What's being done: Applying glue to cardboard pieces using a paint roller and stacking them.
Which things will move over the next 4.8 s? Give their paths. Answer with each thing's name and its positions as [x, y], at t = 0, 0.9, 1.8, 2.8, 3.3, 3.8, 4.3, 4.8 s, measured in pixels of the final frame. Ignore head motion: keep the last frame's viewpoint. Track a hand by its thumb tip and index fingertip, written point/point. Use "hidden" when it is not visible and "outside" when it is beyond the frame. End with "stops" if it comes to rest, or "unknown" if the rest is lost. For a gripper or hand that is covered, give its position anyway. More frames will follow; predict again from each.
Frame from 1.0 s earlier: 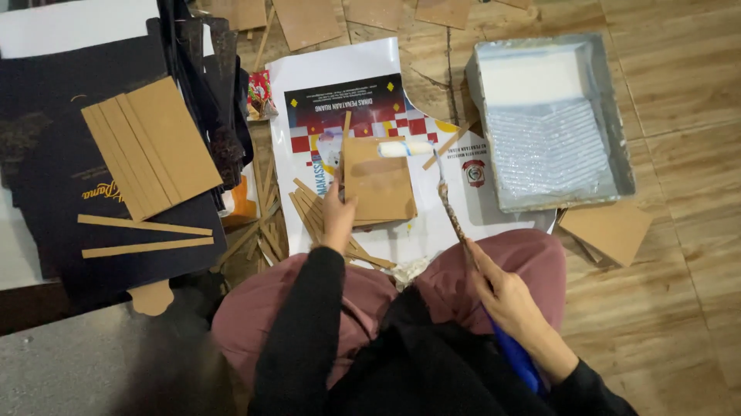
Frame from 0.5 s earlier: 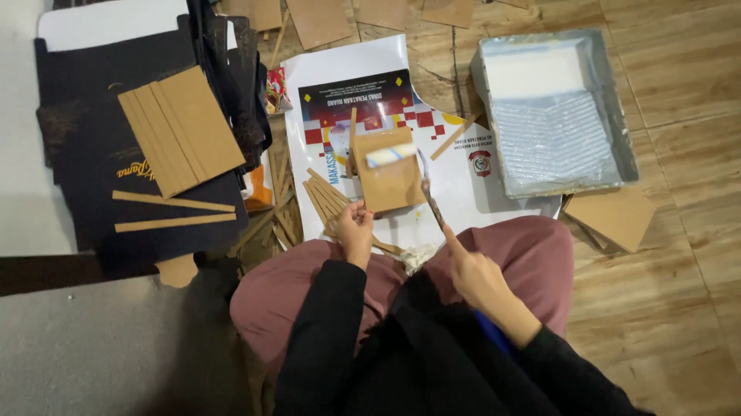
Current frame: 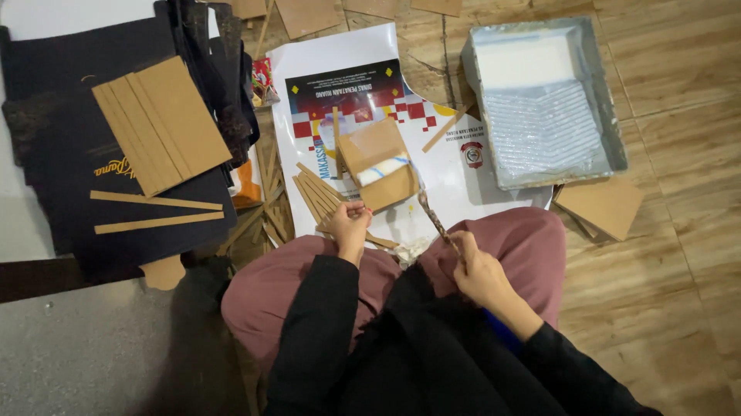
paint roller with blue handle: [435, 220] [422, 211] [427, 224] [429, 174] [463, 228] [465, 236] [432, 183] [412, 181]
left hand: [369, 212]/[360, 204] [370, 212]/[364, 208] [310, 204]/[311, 202] [273, 236]/[269, 215] [224, 328]/[226, 305] [263, 357]/[258, 358] [267, 304]/[253, 331] [327, 210]/[332, 204]
right hand: [457, 266]/[451, 237] [450, 262]/[430, 222] [468, 270]/[439, 239] [463, 221]/[439, 184] [485, 298]/[478, 243] [493, 301]/[481, 249] [465, 231]/[441, 195] [448, 223]/[422, 191]

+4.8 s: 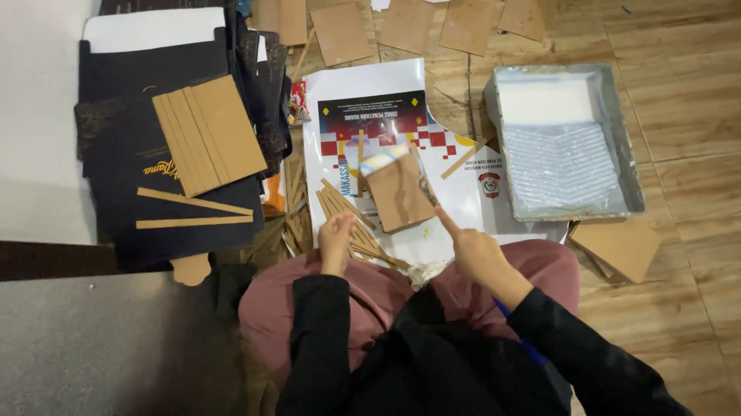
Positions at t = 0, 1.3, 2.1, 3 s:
paint roller with blue handle: [431, 196] [451, 177] [578, 199] [583, 211]
left hand: [345, 220]/[351, 214] [345, 214]/[353, 211] [373, 225]/[376, 216] [386, 231]/[384, 216]
right hand: [462, 241]/[439, 208] [491, 213]/[467, 175] [587, 218]/[603, 199] [446, 213]/[437, 208]

